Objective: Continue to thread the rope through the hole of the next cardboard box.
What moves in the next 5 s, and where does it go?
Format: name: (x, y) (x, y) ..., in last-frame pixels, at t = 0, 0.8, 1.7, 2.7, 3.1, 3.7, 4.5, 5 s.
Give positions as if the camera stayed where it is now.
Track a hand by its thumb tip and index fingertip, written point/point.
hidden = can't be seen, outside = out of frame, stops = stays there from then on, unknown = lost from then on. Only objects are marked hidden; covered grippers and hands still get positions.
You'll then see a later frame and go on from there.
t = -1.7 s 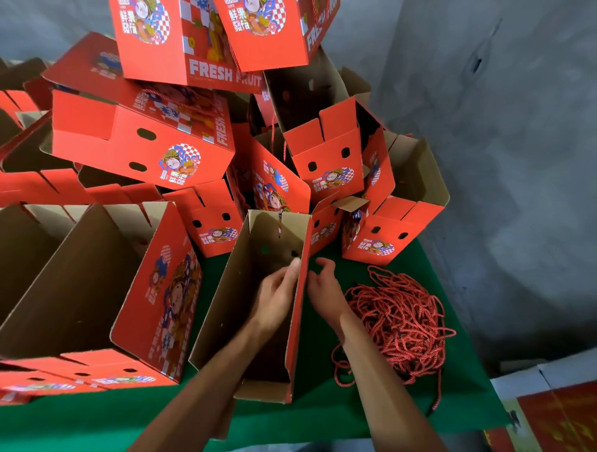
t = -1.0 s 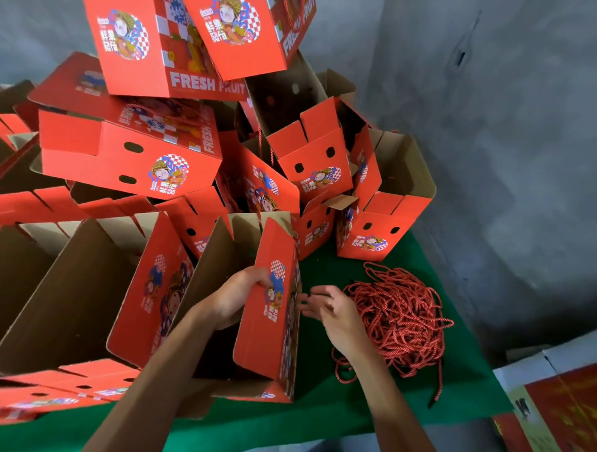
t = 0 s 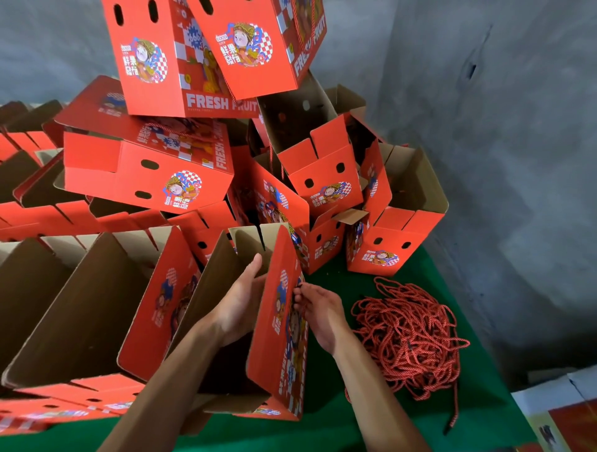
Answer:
red cardboard fruit box: (250, 326) (255, 323) (255, 322) (239, 327) (241, 324) (245, 322) (249, 329) (269, 326)
short red rope: (298, 287) (306, 289) (325, 316) (320, 334) (306, 331) (287, 351) (296, 327) (301, 313)
left hand: (262, 257)/(289, 278) (294, 280)/(296, 297) (295, 305)/(293, 309) (261, 327)/(267, 321) (257, 324)/(259, 328) (247, 293)/(271, 337) (237, 314)/(268, 303) (226, 305)/(230, 298)
right hand: (301, 287)/(294, 291) (302, 287)/(298, 289) (333, 337)/(322, 357) (325, 373)/(327, 380) (287, 373)/(292, 377) (278, 356)/(285, 355) (333, 378)/(340, 387) (340, 316)/(336, 325)

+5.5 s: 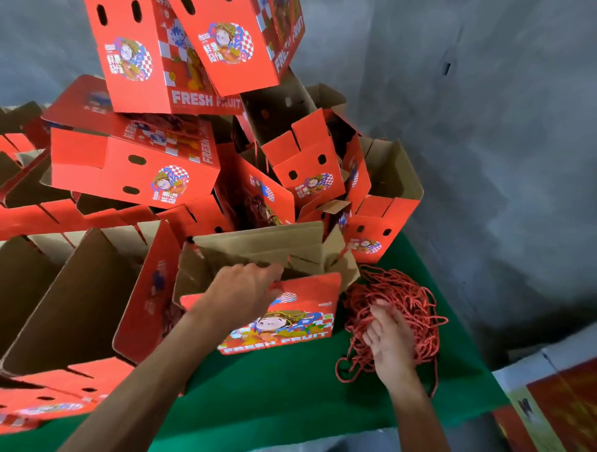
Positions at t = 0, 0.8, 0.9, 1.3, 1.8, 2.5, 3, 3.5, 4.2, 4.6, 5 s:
red cardboard fruit box: (271, 294) (225, 314) (215, 316) (221, 314) (219, 314) hidden hidden (218, 306) (219, 305) (213, 306) (209, 305)
short red rope: (343, 368) (317, 336) (319, 334) (319, 334) (282, 294) (274, 286) (297, 309) (297, 296) (299, 313) (293, 313) (287, 316)
left hand: (283, 287)/(277, 273) (277, 278)/(278, 247) (276, 278)/(279, 247) (258, 290)/(262, 290) (242, 294)/(250, 302) unknown
right hand: (370, 308)/(377, 308) (325, 346)/(335, 337) (309, 359)/(312, 346) (312, 367)/(317, 374) (273, 301)/(277, 302) (268, 289)/(268, 292) (318, 337)/(322, 324) (313, 294)/(305, 302) (279, 347)/(281, 343) (266, 355)/(274, 344) (283, 358)/(285, 362)

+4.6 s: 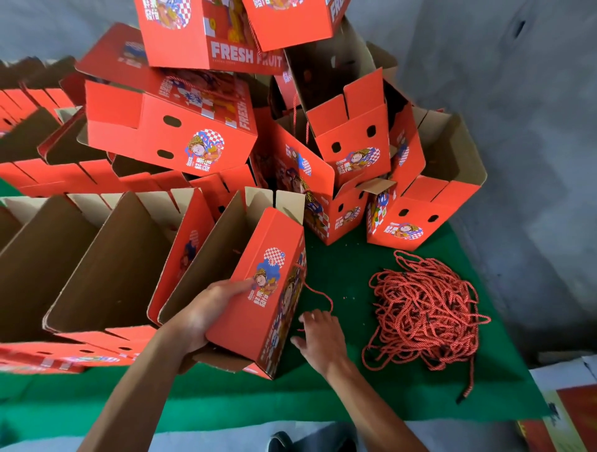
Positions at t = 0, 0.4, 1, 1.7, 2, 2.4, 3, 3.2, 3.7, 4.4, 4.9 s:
red cardboard fruit box: (244, 282) (240, 280) (239, 278) (242, 281) (259, 276) (289, 254) (307, 252) (340, 273) (442, 313) (443, 221) (445, 187)
red cardboard fruit box: (424, 180) (424, 180) (424, 180) (424, 180) (424, 180) (424, 180) (424, 180) (424, 180) (424, 180) (424, 180) (431, 89)
short red rope: (323, 295) (316, 297) (303, 286) (288, 301) (283, 252) (283, 252) hidden hidden hidden hidden hidden
left hand: (255, 277)/(259, 287) (250, 275)/(255, 287) (237, 271)/(254, 285) (278, 307)/(277, 284) (294, 302)/(298, 302) (332, 242)/(330, 264) (374, 251)/(366, 249) (446, 249)/(429, 245) outside (527, 252)/(500, 246) (475, 202)/(490, 177)
right hand: (292, 334)/(300, 323) (308, 338)/(310, 342) (288, 310)/(287, 304) (284, 307)/(278, 307) (290, 350)/(293, 293) (335, 303)/(339, 309) (319, 337)/(328, 301) (365, 343)/(381, 309) (476, 399)/(507, 372) (428, 291)/(437, 284) (423, 239)/(427, 223)

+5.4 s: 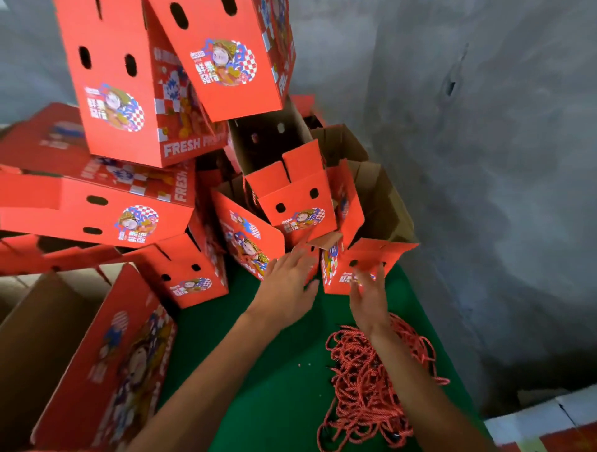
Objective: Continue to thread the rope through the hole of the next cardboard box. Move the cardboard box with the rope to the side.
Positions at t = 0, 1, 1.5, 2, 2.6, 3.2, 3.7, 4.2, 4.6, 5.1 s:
red cardboard fruit box: (79, 359) outside (73, 415) (120, 409) (126, 403) (128, 408) (118, 417) (148, 396) (132, 403) (123, 403)
short red rope: hidden hidden (242, 361) (258, 381) (261, 375) (238, 393) (236, 394) (230, 392) (238, 373) (251, 382)
left hand: (315, 279)/(317, 255) (123, 319)/(106, 292) (168, 332)/(164, 321) (210, 335)/(203, 320) (186, 343)/(199, 335) (160, 348)/(183, 343) (167, 342)/(185, 342) (209, 337)/(205, 337) (198, 314)/(204, 343) (207, 370)/(212, 373)
right hand: (354, 284)/(351, 270) (252, 363)/(263, 370) (257, 352)/(258, 347) (256, 403)/(257, 386) (253, 396)/(259, 390) (216, 338)/(214, 334) (211, 338)/(208, 338) (220, 339)/(218, 354) (259, 398)/(261, 419) (254, 380)/(264, 381)

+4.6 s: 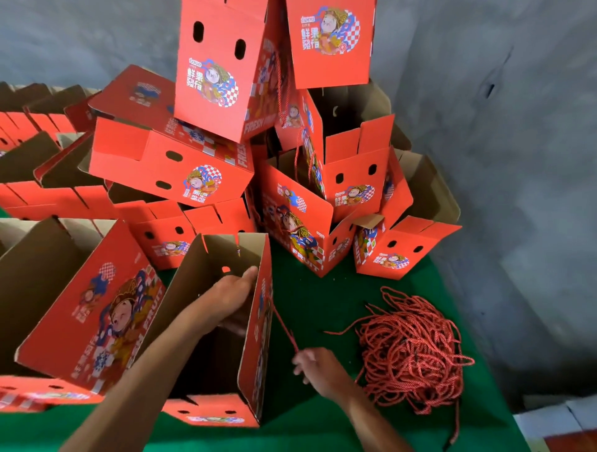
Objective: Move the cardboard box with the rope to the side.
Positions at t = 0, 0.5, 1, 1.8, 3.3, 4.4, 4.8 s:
red cardboard fruit box: (216, 328) (211, 327) (200, 326) (206, 323) (217, 319) (243, 298) (237, 328)
short red rope: (285, 328) (286, 344) (275, 328) (264, 330) (243, 283) stops
short red rope: hidden hidden hidden hidden hidden (352, 400) (309, 320)
left hand: (259, 267)/(261, 296) (269, 315)/(269, 320) (222, 302)/(227, 312) (242, 291)/(258, 323) (224, 313)/(228, 307) (244, 297)/(230, 285) (293, 309)/(296, 306)
right hand: (298, 355)/(297, 374) (289, 342)/(297, 344) (278, 316)/(280, 308) (259, 339)/(257, 342) (321, 348)/(321, 343) (332, 355)/(346, 362) (307, 322)/(303, 319)

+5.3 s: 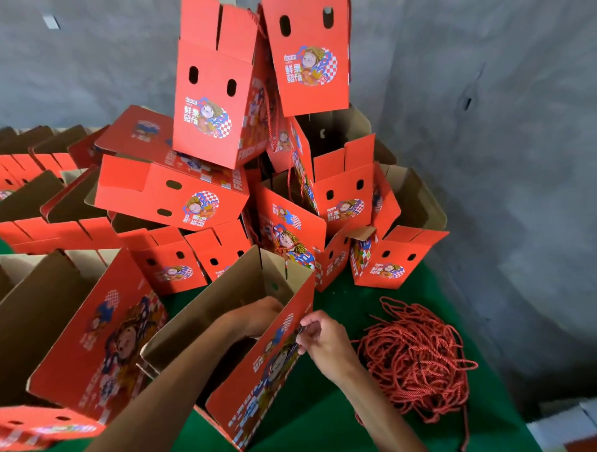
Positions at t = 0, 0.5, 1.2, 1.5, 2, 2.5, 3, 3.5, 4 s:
red cardboard fruit box: (238, 345) (236, 341) (238, 334) (229, 328) (238, 330) (245, 332) (257, 331) stops
short red rope: (304, 328) (314, 340) (304, 385) (296, 381) (297, 348) (310, 328) (320, 324) (318, 327) (318, 322)
left hand: (287, 321)/(289, 330) (274, 312)/(273, 320) (265, 356)/(257, 360) (258, 326)/(252, 343) (263, 315)/(265, 340) (273, 314)/(277, 339) (288, 312)/(292, 332) (291, 310)/(292, 329) (290, 320)/(298, 347)
right hand: (302, 335)/(302, 328) (319, 363)/(324, 349) (337, 385)/(341, 375) (325, 401)/(339, 412) (292, 389)/(296, 389) (291, 355)/(304, 350) (311, 343)/(320, 346) (308, 354)/(316, 356) (305, 348)/(312, 350)

